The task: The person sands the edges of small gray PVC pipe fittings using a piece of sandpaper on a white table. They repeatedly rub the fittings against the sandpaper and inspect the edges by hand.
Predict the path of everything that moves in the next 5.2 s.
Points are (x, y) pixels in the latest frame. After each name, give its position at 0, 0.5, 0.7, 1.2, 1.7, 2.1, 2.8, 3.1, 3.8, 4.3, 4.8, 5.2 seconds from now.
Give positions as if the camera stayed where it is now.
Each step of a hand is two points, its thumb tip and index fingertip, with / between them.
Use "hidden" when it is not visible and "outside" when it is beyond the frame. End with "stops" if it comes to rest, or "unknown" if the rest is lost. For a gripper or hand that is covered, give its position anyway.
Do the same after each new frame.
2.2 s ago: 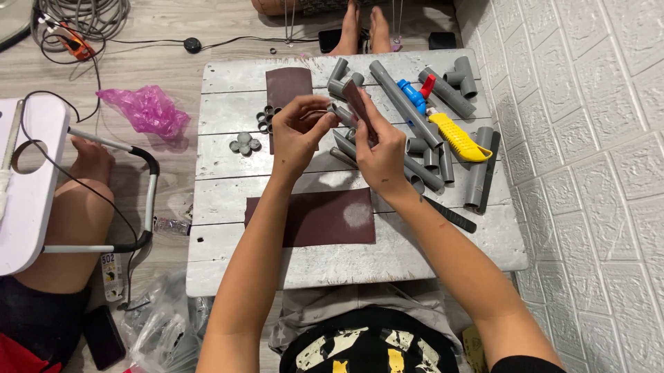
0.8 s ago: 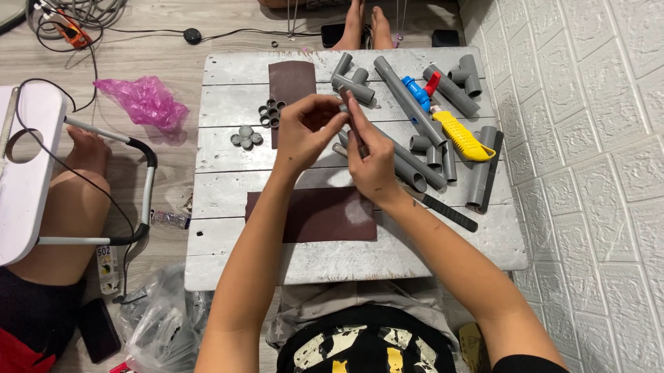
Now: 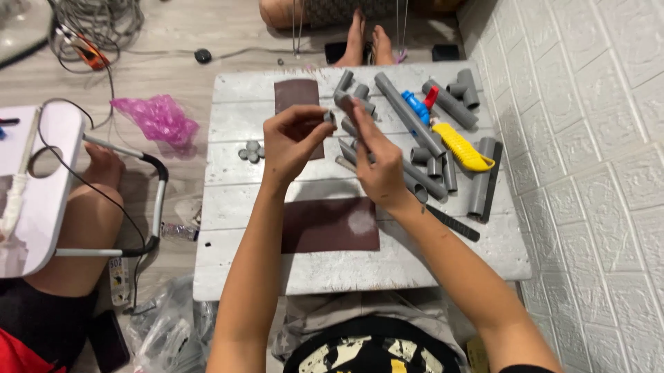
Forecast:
small gray PVC ring: (329, 117) (339, 226) (337, 202) (351, 208) (361, 215) (373, 212) (362, 213) (365, 217) (366, 212) (363, 218) (359, 210) (365, 207)
small folded brown sandpaper: (350, 110) (372, 121) (379, 125) (395, 134) stops
left hand: (335, 126)/(328, 111) (327, 236)/(338, 214) (331, 214)/(339, 198) (350, 222)/(344, 193) (356, 225)/(353, 207) (341, 209)/(345, 215) (363, 233)/(350, 196) (364, 234)/(344, 192) stops
right hand: (359, 134)/(351, 104) (361, 140)/(367, 119) (353, 149)/(346, 141) (365, 199)/(359, 203) (363, 220)/(362, 206) (371, 212)/(366, 203) (362, 219)/(360, 213) (366, 222)/(363, 218) (366, 215)/(365, 215) (363, 224)/(360, 224) (362, 211)/(359, 213) (367, 210)/(367, 212)

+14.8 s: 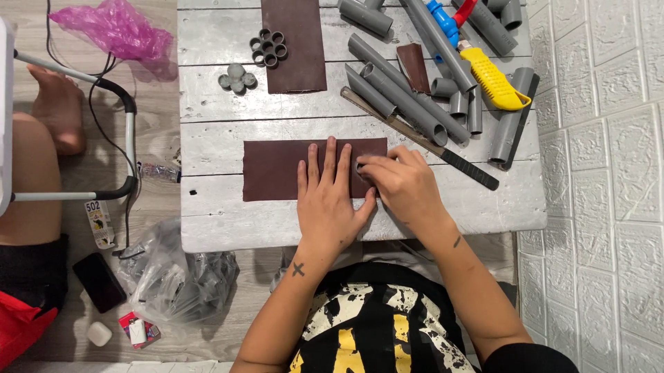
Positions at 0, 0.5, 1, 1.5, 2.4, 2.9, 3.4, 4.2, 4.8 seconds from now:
left hand: (370, 193)/(348, 146) (369, 191)/(346, 145) (369, 193)/(347, 145) (370, 191)/(346, 144) (371, 194)/(349, 145) (370, 189)/(345, 144) (372, 190)/(346, 144) (368, 184)/(361, 157) (367, 184)/(366, 169)
right hand: (365, 168)/(362, 168) (373, 169)/(371, 170) (366, 164)/(362, 163) (377, 165)/(374, 165) (378, 188)/(383, 176) unknown

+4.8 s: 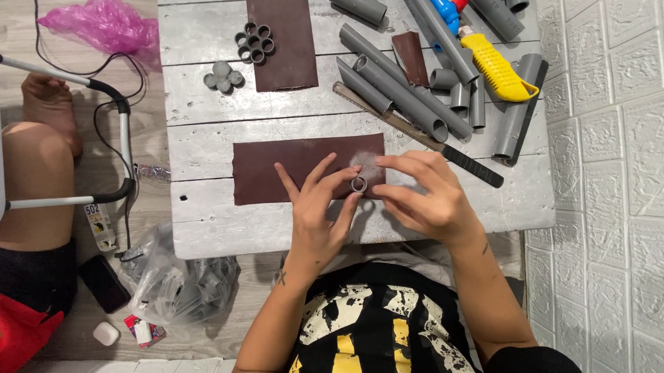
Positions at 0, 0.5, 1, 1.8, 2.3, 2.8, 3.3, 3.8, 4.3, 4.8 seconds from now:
small gray PVC ring: (358, 184) (358, 184) (365, 197) (385, 243) (379, 247) (368, 237) (372, 226) (371, 224) (371, 216) (389, 193)
left hand: (361, 190)/(358, 174) (361, 192)/(357, 176) (363, 204)/(368, 187) (376, 259)/(374, 229) (379, 263)/(372, 237) (374, 246)/(366, 229) (362, 242)/(366, 216) (366, 236)/(361, 218) (365, 218)/(364, 209) (346, 184)/(341, 169)
right hand: (378, 187)/(370, 188) (372, 189)/(372, 179) (359, 196)/(365, 183) (379, 253)/(387, 229) (377, 262)/(381, 236) (367, 249)/(376, 229) (368, 244)/(376, 218) (372, 240)/(381, 211) (380, 213)/(381, 212) (401, 196)/(399, 192)

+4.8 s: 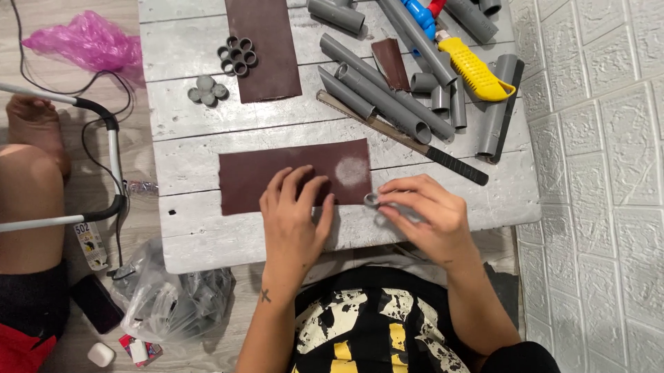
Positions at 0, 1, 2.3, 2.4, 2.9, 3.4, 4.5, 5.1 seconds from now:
small gray PVC ring: (371, 200) (402, 201) (354, 182) (352, 188) (352, 174) (349, 181) (349, 187) (350, 196)
left hand: (330, 193)/(324, 179) (350, 197)/(340, 169) (353, 205)/(329, 163) (353, 205)/(329, 162) (354, 204)/(329, 161) (353, 204)/(330, 161) (352, 208)/(324, 168) (353, 213)/(325, 173)
right hand: (383, 202)/(381, 199) (405, 202)/(401, 193) (358, 188)/(352, 180) (355, 193)/(351, 184) (355, 186)/(353, 178) (352, 187)/(348, 174) (357, 199)/(345, 186) (358, 209)/(347, 198)

